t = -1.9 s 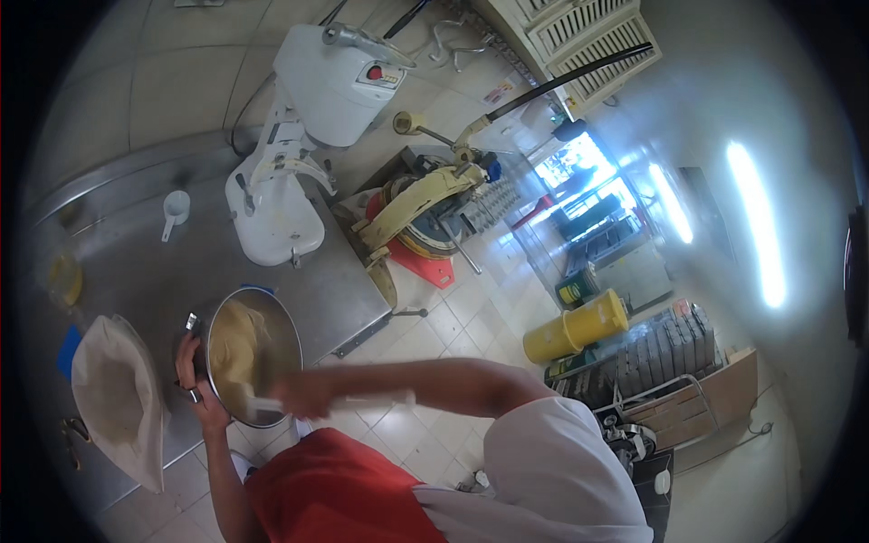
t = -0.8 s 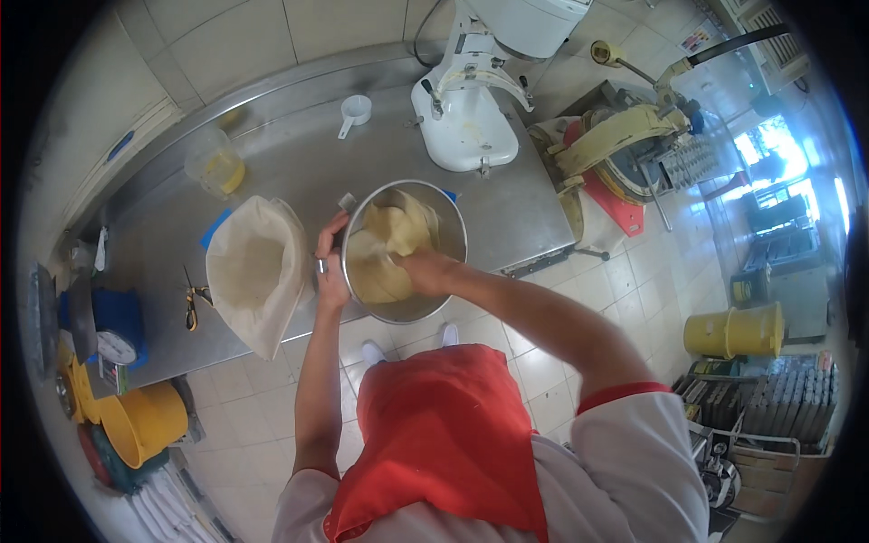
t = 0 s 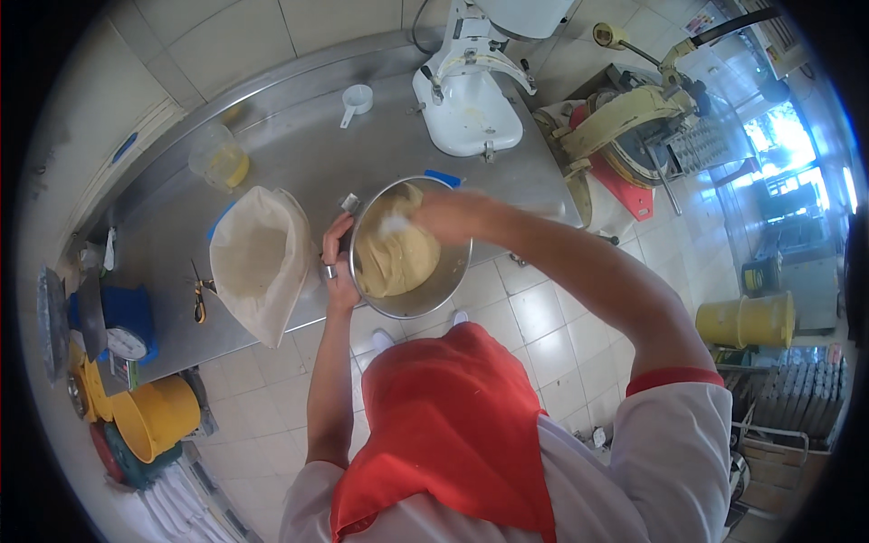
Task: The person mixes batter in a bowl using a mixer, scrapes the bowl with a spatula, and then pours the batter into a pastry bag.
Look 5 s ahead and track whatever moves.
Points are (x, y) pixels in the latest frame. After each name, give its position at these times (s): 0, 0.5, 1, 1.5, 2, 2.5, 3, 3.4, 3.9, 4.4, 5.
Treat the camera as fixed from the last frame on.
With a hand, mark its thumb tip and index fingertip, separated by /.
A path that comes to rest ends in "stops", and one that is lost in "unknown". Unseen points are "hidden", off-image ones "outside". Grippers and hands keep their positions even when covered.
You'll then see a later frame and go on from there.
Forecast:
stainless steel mixing bowl: (410, 247) (414, 232) (403, 242) (418, 229) (413, 233) (407, 239) (399, 256) (409, 257) (403, 254) (394, 249) (408, 230)
long white spatula: (448, 217) (435, 254) (476, 284) (474, 282) (466, 260) (455, 238) (446, 321) (422, 308) (443, 301) (449, 252) (452, 267)
left hand: (347, 248)/(354, 219) (352, 242)/(350, 215) (365, 252)/(365, 222) (352, 246)/(354, 218) (351, 248)/(353, 221) (346, 250)/(350, 224) (352, 281)/(356, 250) (339, 277)/(340, 246) (331, 276)/(331, 246) (338, 259)/(333, 234) (359, 232)/(350, 212)
right hand: (436, 239)/(431, 237) (440, 251)/(427, 244) (439, 274)/(435, 277) (445, 272)/(441, 267) (434, 265)/(425, 258) (433, 250)/(427, 250) (423, 300)/(416, 317) (421, 303)/(411, 295) (431, 304)/(416, 295) (429, 259)/(416, 247) (440, 262)/(422, 243)

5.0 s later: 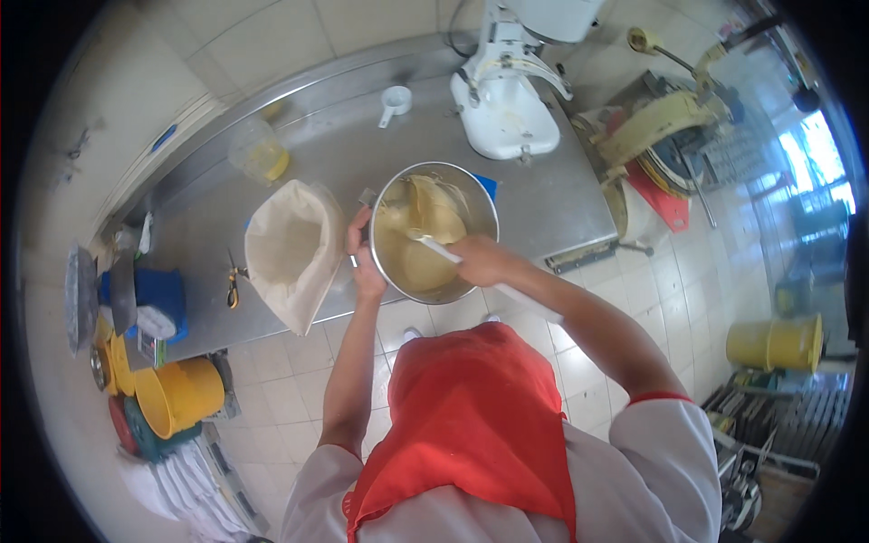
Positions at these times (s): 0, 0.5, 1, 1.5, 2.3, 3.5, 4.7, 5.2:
stainless steel mixing bowl: (433, 232) (433, 310) (192, 347) (173, 238) (194, 216) (202, 209) stops
long white spatula: (475, 269) (513, 323) (323, 322) (276, 219) (299, 205) (322, 180) (360, 181) (311, 184)
left hand: (385, 233)/(377, 213) (367, 324)/(355, 306) (87, 390)/(85, 351) (126, 240)/(136, 205) (161, 224)/(168, 186) (188, 207)/(196, 172) (220, 202)/(222, 166) (226, 201)/(227, 166)
right hand: (463, 264)/(447, 245) (518, 328)/(482, 308) (340, 334)/(287, 312) (308, 220)/(256, 208) (326, 203)/(281, 200) (285, 195)/(265, 197) (349, 192)/(323, 190) (277, 195)/(274, 201)

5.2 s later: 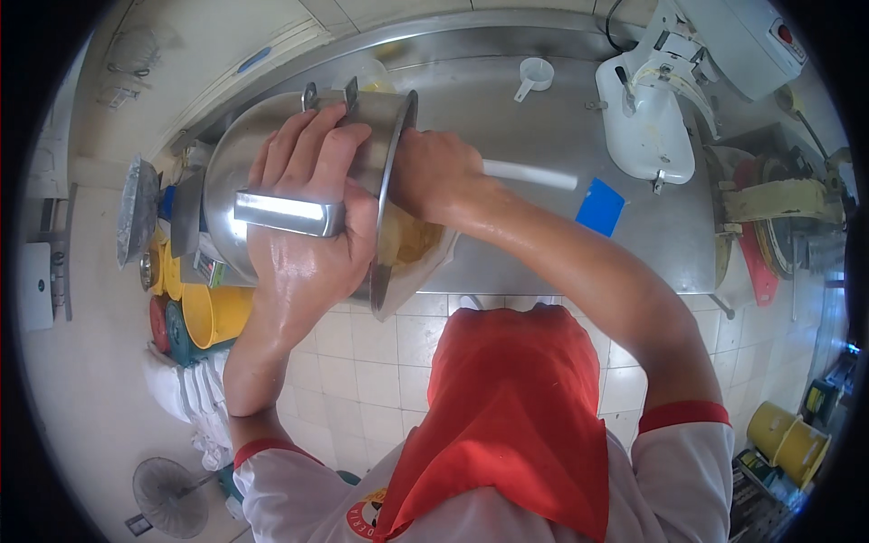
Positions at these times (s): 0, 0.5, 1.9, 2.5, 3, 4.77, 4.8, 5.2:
stainless steel mixing bowl: (315, 194) (317, 196) (325, 188) (331, 188) (330, 189) (337, 196) (335, 196) (316, 209)
long white spatula: (455, 166) (549, 187) (526, 191) (507, 186) (496, 162) (623, 166) (627, 165) (603, 191)
left hand: (348, 185)/(357, 135) (373, 191)/(381, 140) (360, 194)/(372, 141) (366, 194)/(379, 142) (372, 194)/(384, 141) (419, 191)/(418, 148) (416, 190)/(415, 147) (322, 190)/(327, 141)
right hand: (409, 170)/(401, 172) (518, 212)/(508, 207) (514, 183)/(462, 156) (457, 210)/(438, 207) (444, 197)/(441, 194) (596, 217)/(578, 200) (610, 211)/(592, 192) (647, 209)/(626, 178)

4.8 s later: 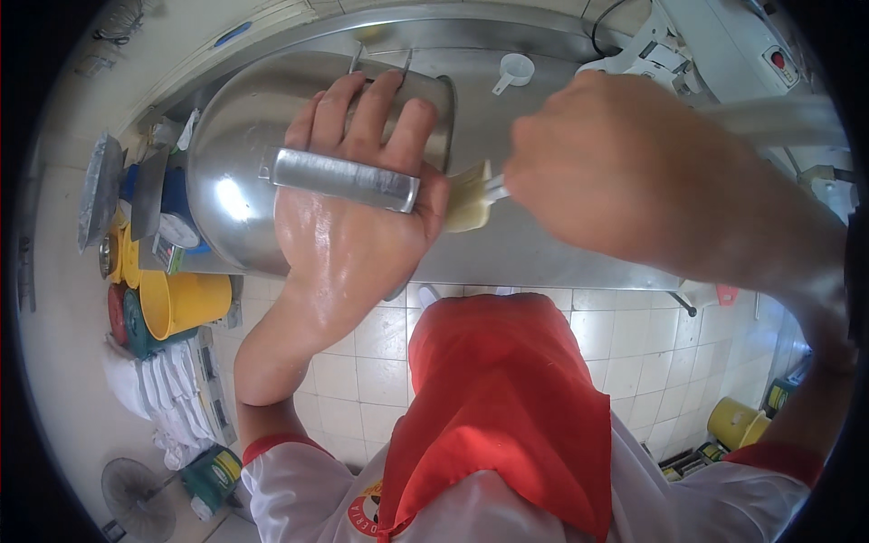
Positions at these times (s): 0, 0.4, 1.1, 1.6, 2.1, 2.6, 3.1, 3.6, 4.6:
stainless steel mixing bowl: (319, 166) (297, 179) (220, 198) (217, 198) (160, 233) (163, 218) (153, 220) (174, 209) (182, 209)
long white spatula: (618, 156) (590, 180) (486, 181) (433, 151) (325, 243) (361, 199) (465, 184) (540, 173) (412, 196)
left hand: (405, 165)/(411, 119) (306, 158)/(316, 106) (110, 252)/(111, 193) (133, 265)/(125, 216) (156, 305)/(133, 257) (162, 262)/(138, 227) (134, 245)/(117, 210) (141, 249)/(130, 209) (156, 224)/(147, 184)
right hand: (599, 199)/(580, 180) (632, 200)/(613, 170) (516, 200)/(488, 163) (512, 179)/(446, 132) (321, 244)/(304, 235) (381, 215)/(351, 192) (512, 193)/(469, 170) (614, 180)/(522, 161) (430, 208)/(413, 199)

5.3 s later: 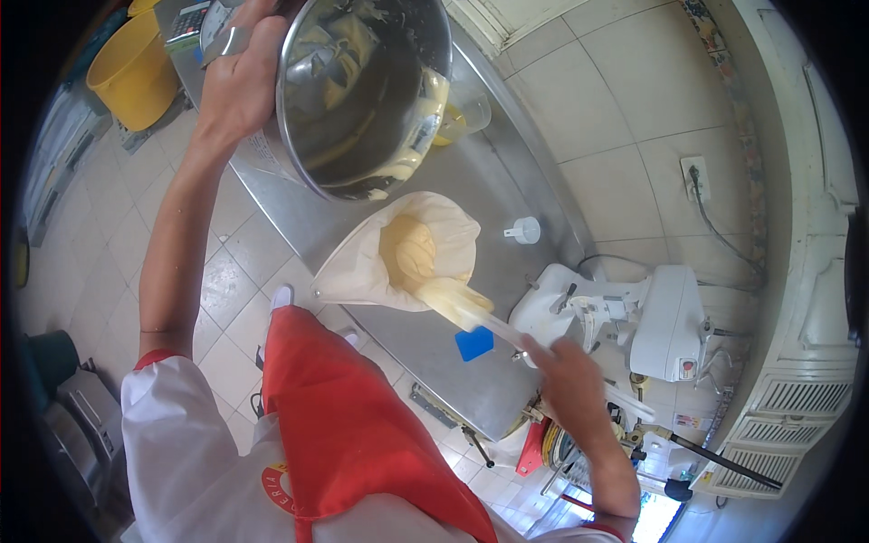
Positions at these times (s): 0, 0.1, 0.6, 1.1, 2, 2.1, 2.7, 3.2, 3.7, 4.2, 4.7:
stainless steel mixing bowl: (353, 92) (355, 94) (451, 142) (461, 122) (356, 111) (354, 114) (401, 137) (359, 120) (387, 137) (443, 150) (385, 123)
long white spatula: (523, 341) (551, 351) (606, 187) (505, 322) (487, 306) (494, 323) (555, 178) (484, 208) (447, 223) (513, 202) (464, 204)
left hand: (269, 22)/outside (266, 24)/(294, 2) (414, 45)/(457, 23) (441, 36)/(474, 19) (260, 36)/(305, 6) (253, 38)/(301, 12) (254, 101)/(305, 38) (168, 89)/(209, 43) (222, 92)/(253, 42) (279, 149)/(328, 58) (223, 129)/(267, 35)
right hand: (553, 372)/(530, 338) (585, 381)/(562, 348) (622, 263)/(609, 204) (532, 356)/(507, 319) (516, 337)/(501, 309) (525, 351)/(505, 321) (561, 243)/(561, 179) (443, 201)/(412, 140) (424, 219)/(415, 192) (459, 162)/(453, 156) (444, 193)/(438, 157)

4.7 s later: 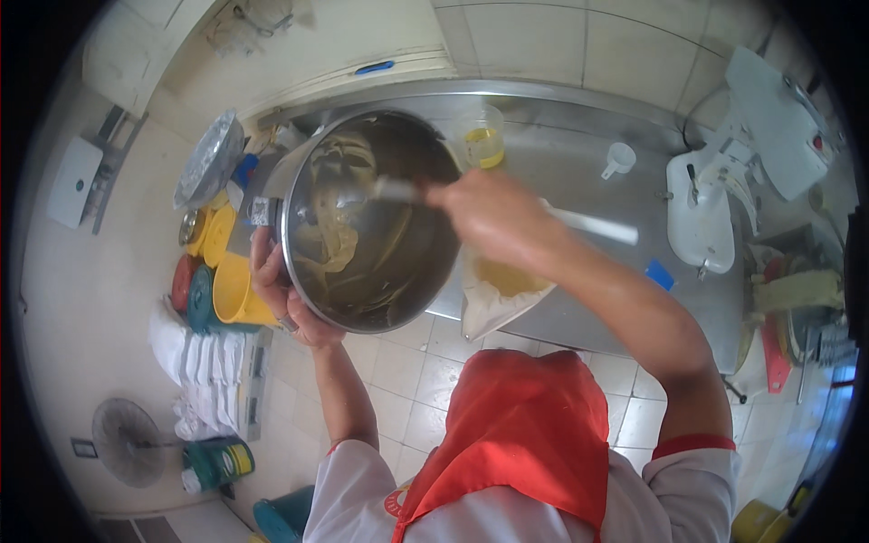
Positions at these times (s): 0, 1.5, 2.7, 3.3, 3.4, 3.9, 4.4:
stainless steel mixing bowl: (364, 221) (366, 199) (359, 221) (363, 258) (358, 267) (360, 279) (369, 292)
long white spatula: (482, 205) (663, 278) (452, 294) (620, 295) (632, 291) (459, 246) (432, 232)
left hand: (293, 288)/(277, 243) (316, 233)/(307, 205) (338, 275)/(319, 247) (309, 299)/(300, 281) (303, 306)/(295, 289) (283, 307)/(287, 286) (307, 335)/(300, 312)
right hand: (458, 213)/(439, 195) (713, 297)/(667, 273) (479, 295)/(456, 294) (658, 310)/(624, 289) (683, 306)/(646, 288) (525, 254)/(479, 238) (392, 256)/(400, 257)

